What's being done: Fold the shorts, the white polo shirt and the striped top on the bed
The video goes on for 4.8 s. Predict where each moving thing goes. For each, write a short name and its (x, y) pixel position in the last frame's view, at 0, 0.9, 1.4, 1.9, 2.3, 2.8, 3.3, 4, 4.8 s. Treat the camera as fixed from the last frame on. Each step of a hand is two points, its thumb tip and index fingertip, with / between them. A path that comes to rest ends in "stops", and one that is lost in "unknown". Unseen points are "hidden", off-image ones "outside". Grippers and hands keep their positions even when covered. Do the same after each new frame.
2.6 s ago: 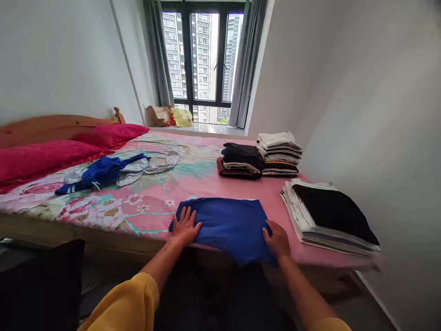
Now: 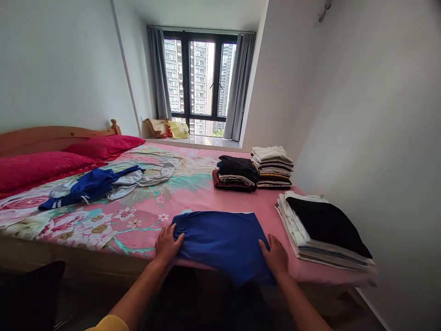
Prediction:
left hand: (181, 233)/(176, 224) (203, 226)/(198, 213) (204, 226)/(198, 213) (204, 225)/(198, 214) (236, 253)/(236, 235) (192, 239)/(192, 225) (190, 239)/(192, 225) (191, 238)/(192, 225) (167, 251)/(176, 236)
right hand: (262, 240)/(268, 234) (238, 218)/(239, 210) (213, 228)/(213, 215) (256, 243)/(258, 231) (255, 243)/(257, 231) (256, 244)/(257, 232) (189, 235)/(191, 222) (255, 244)/(263, 235) (264, 269)/(262, 267)

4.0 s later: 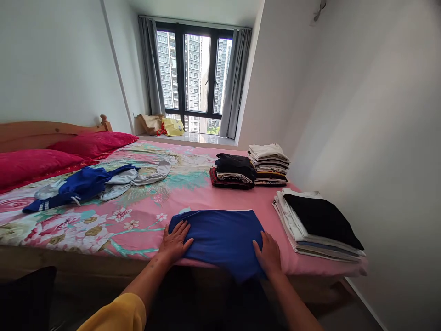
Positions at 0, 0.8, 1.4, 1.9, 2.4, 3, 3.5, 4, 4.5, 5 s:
blue shorts with white side stripes: (220, 240) (223, 240) (223, 231) (219, 219) (222, 223) (215, 225) (215, 225) (216, 229) (218, 221) (218, 221)
left hand: (192, 239)/(191, 225) (167, 253)/(176, 237) (167, 239)/(173, 227) (177, 203)/(169, 197) (192, 221)/(192, 214) stops
right hand: (255, 241)/(262, 232) (265, 266)/(262, 264) (267, 239)/(264, 237) (262, 190)/(261, 193) (209, 215)/(205, 214) (227, 210)/(229, 203) (232, 198)/(229, 198) (229, 197)/(230, 198) (212, 213)/(213, 206) (244, 213)/(249, 207)

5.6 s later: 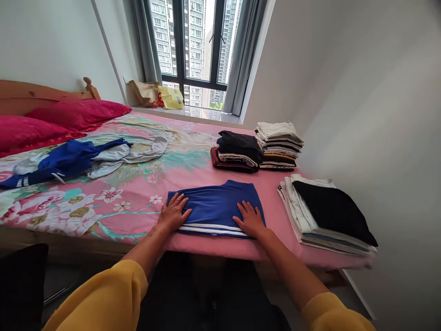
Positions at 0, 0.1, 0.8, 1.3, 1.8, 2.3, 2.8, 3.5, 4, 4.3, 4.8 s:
left hand: (190, 210)/(188, 199) (190, 210)/(188, 199) (209, 216)/(209, 203) (206, 219)/(204, 205) (207, 237)/(207, 215) (192, 233)/(204, 220) (186, 230)/(196, 218) (174, 220)/(189, 214) (168, 225)/(180, 217) (175, 200)/(186, 194) (164, 221)/(174, 212)
right hand: (235, 218)/(239, 206) (239, 222)/(242, 208) (243, 223)/(245, 210) (245, 221)/(249, 211) (249, 222)/(250, 214) (247, 233)/(250, 224) (258, 237)/(252, 230) stops

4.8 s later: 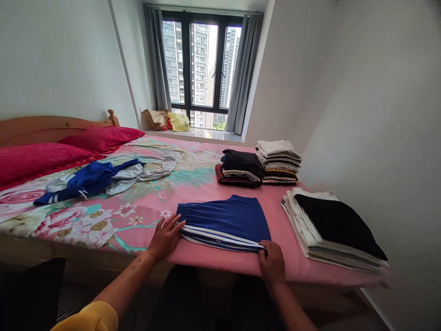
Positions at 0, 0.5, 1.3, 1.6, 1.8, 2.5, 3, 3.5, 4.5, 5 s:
left hand: (176, 232)/(185, 223) (182, 232)/(189, 229) (188, 206)/(186, 210) unknown
right hand: (264, 249)/(259, 243) (264, 249)/(260, 244) (263, 249)/(259, 243) (263, 249)/(259, 243) (264, 249)/(259, 243) (266, 250)/(261, 244) (238, 210)/(236, 210) (215, 203)/(214, 202) (245, 211)/(251, 205) (255, 233)/(258, 222)

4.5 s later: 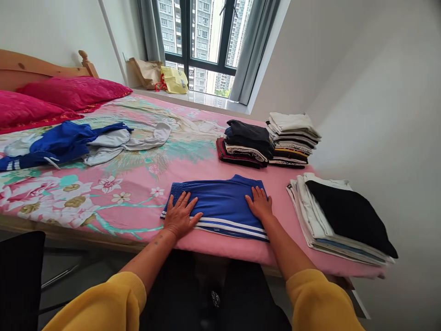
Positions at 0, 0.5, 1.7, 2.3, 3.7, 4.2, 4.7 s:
blue shorts with white side stripes: (219, 207) (219, 207) (219, 207) (219, 207) (219, 204) (197, 192) (186, 202)
right hand: (247, 195)/(253, 188) (257, 220)/(260, 208) (276, 224)/(276, 216) (276, 227)/(277, 220) (267, 211)/(269, 213) (176, 196)/(183, 177) (203, 222)/(204, 202)

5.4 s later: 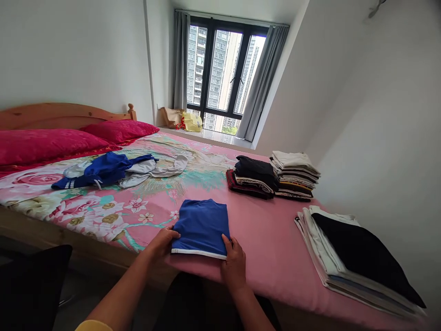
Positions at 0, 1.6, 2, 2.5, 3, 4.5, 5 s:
blue shorts with white side stripes: (202, 228) (207, 241) (220, 263) (234, 236) hidden (195, 296) (196, 324)
left hand: (180, 237)/(184, 225) (209, 253)/(209, 232) (229, 248)/(227, 237) unknown
right hand: (230, 259)/(224, 235) (227, 265)/(222, 249) (252, 283)/(239, 257) (231, 231)/(228, 216) (258, 258)/(257, 260) (189, 285)/(185, 265) outside/(239, 325)

